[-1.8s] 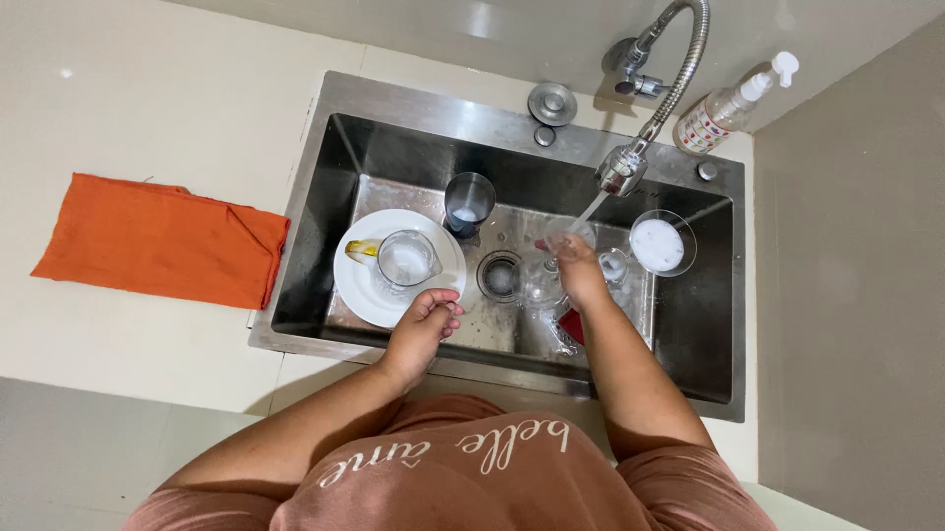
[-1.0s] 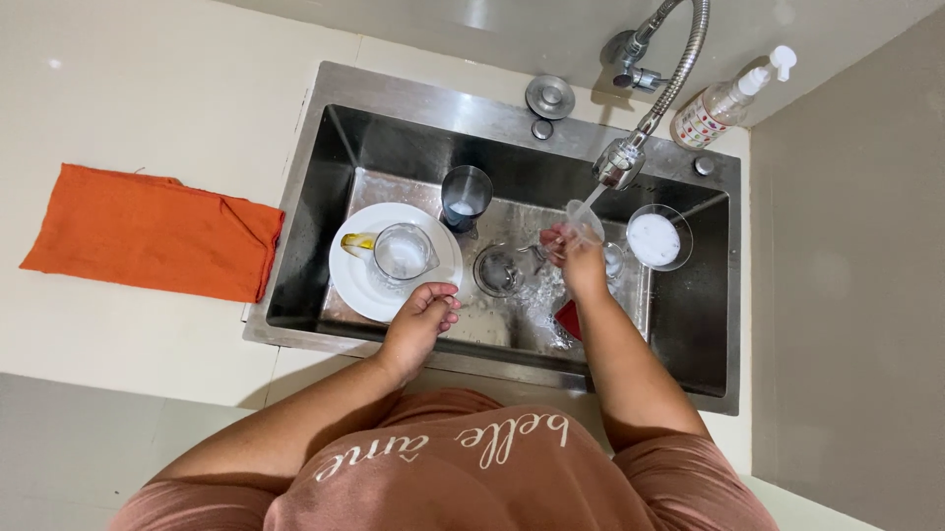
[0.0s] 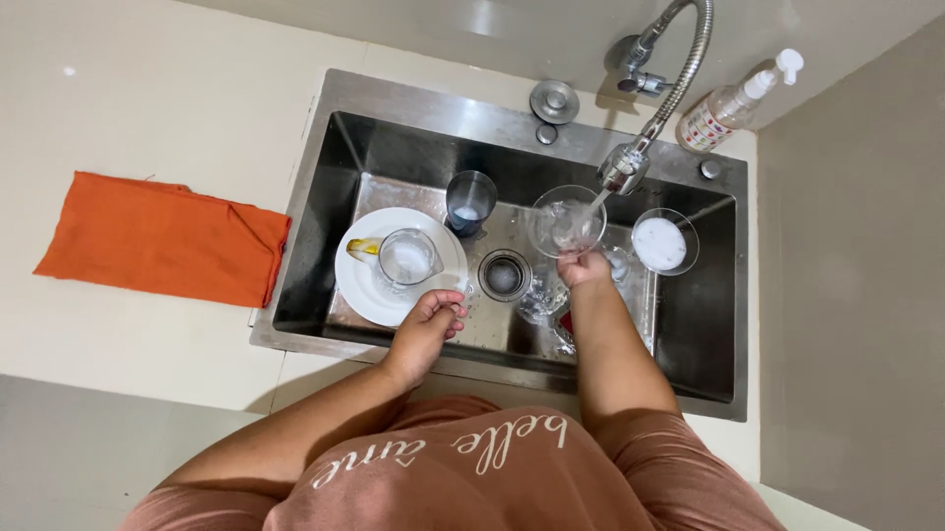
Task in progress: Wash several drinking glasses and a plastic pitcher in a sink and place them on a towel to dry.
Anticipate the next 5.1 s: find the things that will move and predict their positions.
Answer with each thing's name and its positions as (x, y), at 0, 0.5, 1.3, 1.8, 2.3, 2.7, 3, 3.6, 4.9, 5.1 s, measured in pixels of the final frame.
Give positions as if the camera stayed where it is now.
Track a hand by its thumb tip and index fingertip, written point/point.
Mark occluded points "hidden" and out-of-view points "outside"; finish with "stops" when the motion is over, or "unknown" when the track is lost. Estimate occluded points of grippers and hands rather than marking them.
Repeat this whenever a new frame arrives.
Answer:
clear stemmed cocktail glass: (569, 230) (552, 252) (553, 246) (536, 272) (526, 275) (518, 281) (523, 278) (516, 243) (527, 187) (545, 184)
left hand: (452, 309)/(461, 300) (451, 310)/(458, 301) (447, 307)/(455, 299) (449, 308)/(457, 300) (453, 315)/(461, 304) (508, 316)/(509, 275) (521, 287)/(521, 280) (521, 264)/(525, 258) (508, 170)/(519, 173) (530, 168)/(542, 170)
right hand: (580, 243)/(580, 235) (575, 250)/(569, 240) (565, 256)/(556, 232) (550, 277)/(543, 252) (525, 267)/(518, 267) (510, 282)/(504, 277) (532, 266)/(522, 263) (548, 319)/(542, 304) (505, 277)/(477, 274) (471, 237)/(438, 230)

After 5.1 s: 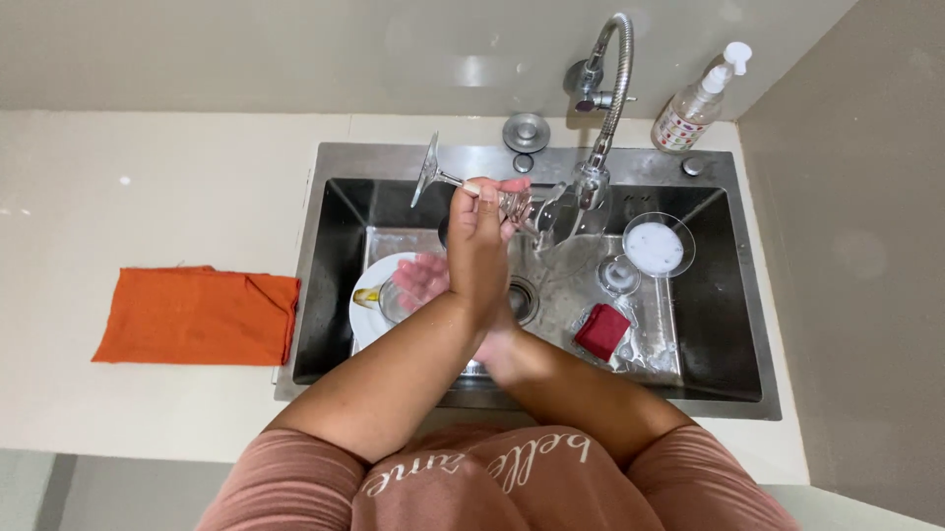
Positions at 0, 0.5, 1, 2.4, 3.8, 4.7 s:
clear stemmed cocktail glass: (505, 199) (444, 190) (427, 205) (446, 204) (415, 235) (440, 230)
left hand: (486, 187)/(501, 187) (436, 181)/(442, 181) (403, 199)/(408, 196) (457, 206)/(461, 208) (435, 230)/(441, 227) (444, 233)/(453, 227)
right hand: (455, 262)/(423, 261) (499, 327)/(484, 352) (569, 205)/(561, 218) (568, 310)/(564, 289) (553, 329)/(546, 300) (560, 332)/(554, 302)

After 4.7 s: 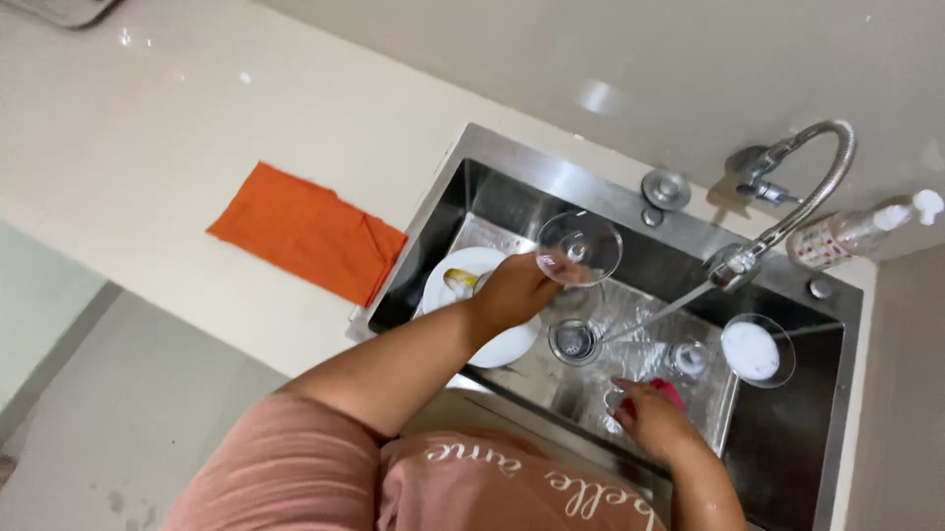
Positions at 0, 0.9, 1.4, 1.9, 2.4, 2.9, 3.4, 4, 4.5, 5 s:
clear stemmed cocktail glass: (574, 268) (542, 295) (456, 196) (335, 165) (341, 164) (343, 177) (363, 166) stops
clear stemmed cocktail glass: (741, 351) (741, 351) (741, 351) (741, 351) (741, 351) (741, 351) (756, 355) (678, 319) (625, 337) (648, 352)
left hand: (567, 271)/(576, 269) (549, 298)/(554, 291) (456, 214)/(467, 197) (327, 150)/(331, 150) (333, 149)/(337, 152) (331, 164)/(332, 159) (367, 223)/(348, 192) (413, 275)/(405, 237) (526, 354)/(538, 320) (587, 383)/(607, 335)
right hand: (613, 406)/(616, 375) (610, 414)/(614, 384) (613, 414)/(618, 384) (608, 409)/(613, 379) (607, 410)/(613, 383) (666, 386)/(679, 371) (746, 373)/(838, 351) (642, 347)/(700, 282) (652, 340)/(666, 306) (703, 355)/(677, 318)

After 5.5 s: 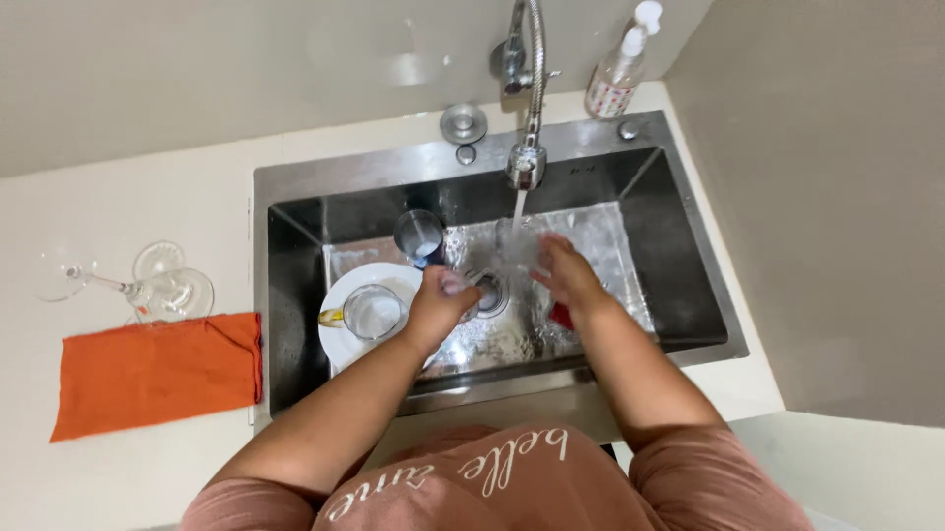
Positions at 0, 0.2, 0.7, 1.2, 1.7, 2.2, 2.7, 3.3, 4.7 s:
clear stemmed cocktail glass: (499, 258) (501, 251) (488, 241) (524, 266) (538, 238) (541, 216) (468, 236) (472, 239) (460, 246)
left hand: (479, 296)/(458, 279) (474, 284)/(457, 276) (465, 283)/(442, 268) (499, 339)/(479, 301) (509, 238)/(507, 237) (521, 194)/(525, 206) (441, 220)/(471, 231) (451, 238)/(465, 231) (437, 251)/(447, 251)
right hand: (546, 242)/(546, 234) (552, 259)/(558, 251) (529, 282)/(531, 272) (513, 244)/(503, 252) (544, 227)/(548, 229) (548, 231)/(544, 241) (454, 239)/(448, 237) (457, 263)/(477, 217) (459, 259)/(464, 239)

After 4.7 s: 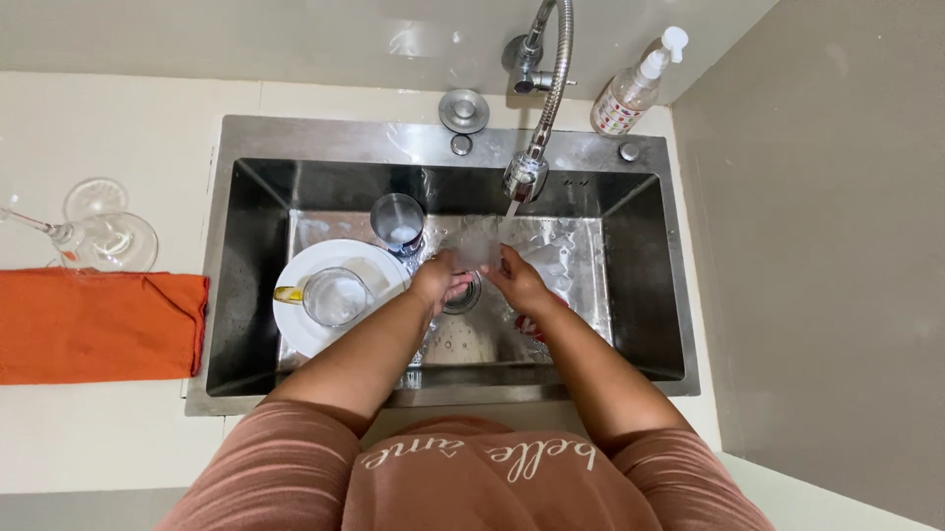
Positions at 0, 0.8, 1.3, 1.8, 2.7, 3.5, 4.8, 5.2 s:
clear stemmed cocktail glass: (475, 251) (499, 252) (495, 261) (479, 252) (487, 264) (475, 257) (493, 253) (507, 265)
left hand: (451, 251)/(459, 252) (447, 275)/(450, 269) (440, 289)/(438, 281) (454, 298)/(443, 281) (486, 278)/(490, 279) (482, 250)/(495, 262) (457, 230)/(491, 241) (487, 257)/(492, 231)
right hand: (482, 268)/(487, 247) (490, 275)/(480, 255) (500, 248)/(501, 239) (479, 255)/(479, 243) (489, 286)/(480, 261) (495, 297)/(499, 258) (522, 253)/(512, 244) (535, 264)/(526, 252)

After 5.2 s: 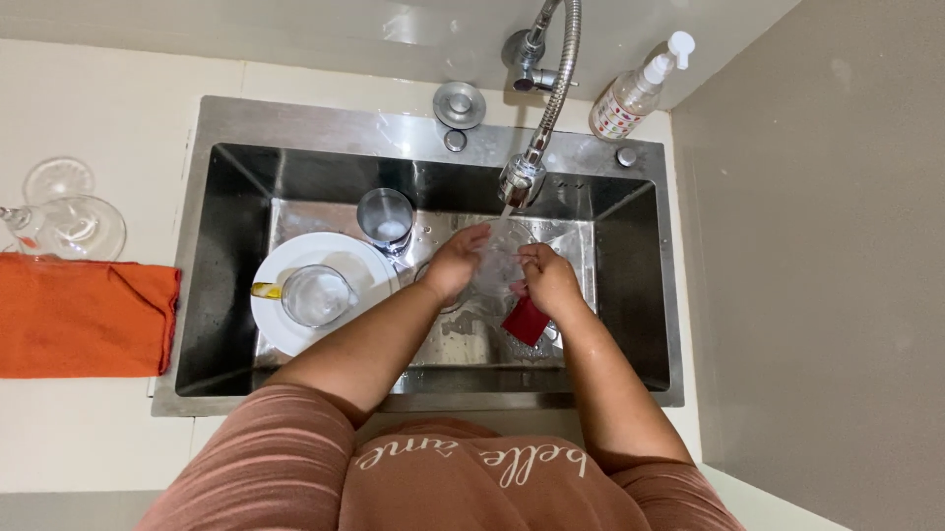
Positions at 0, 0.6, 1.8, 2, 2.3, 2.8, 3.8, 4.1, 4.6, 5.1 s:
clear stemmed cocktail glass: (501, 263) (483, 262) (497, 259) (507, 254) (495, 240) (486, 252) (484, 248) (489, 251) (473, 254) (484, 269)
left hand: (481, 253)/(487, 227) (463, 248)/(476, 247) (499, 241)/(489, 242) (511, 240)/(514, 230) (470, 223)/(479, 220) (467, 239)/(474, 219) (481, 240)/(475, 234) (452, 241)/(453, 238) (427, 278)/(429, 282) (439, 274)/(446, 278)
right hand: (530, 263)/(521, 250) (474, 286)/(510, 229) (484, 278)/(495, 244) (492, 255)/(497, 249) (483, 273)/(490, 256) (468, 282)/(484, 225) (489, 236)/(483, 225) (549, 275)/(534, 246) (484, 253)/(494, 203) (509, 239)/(524, 215)

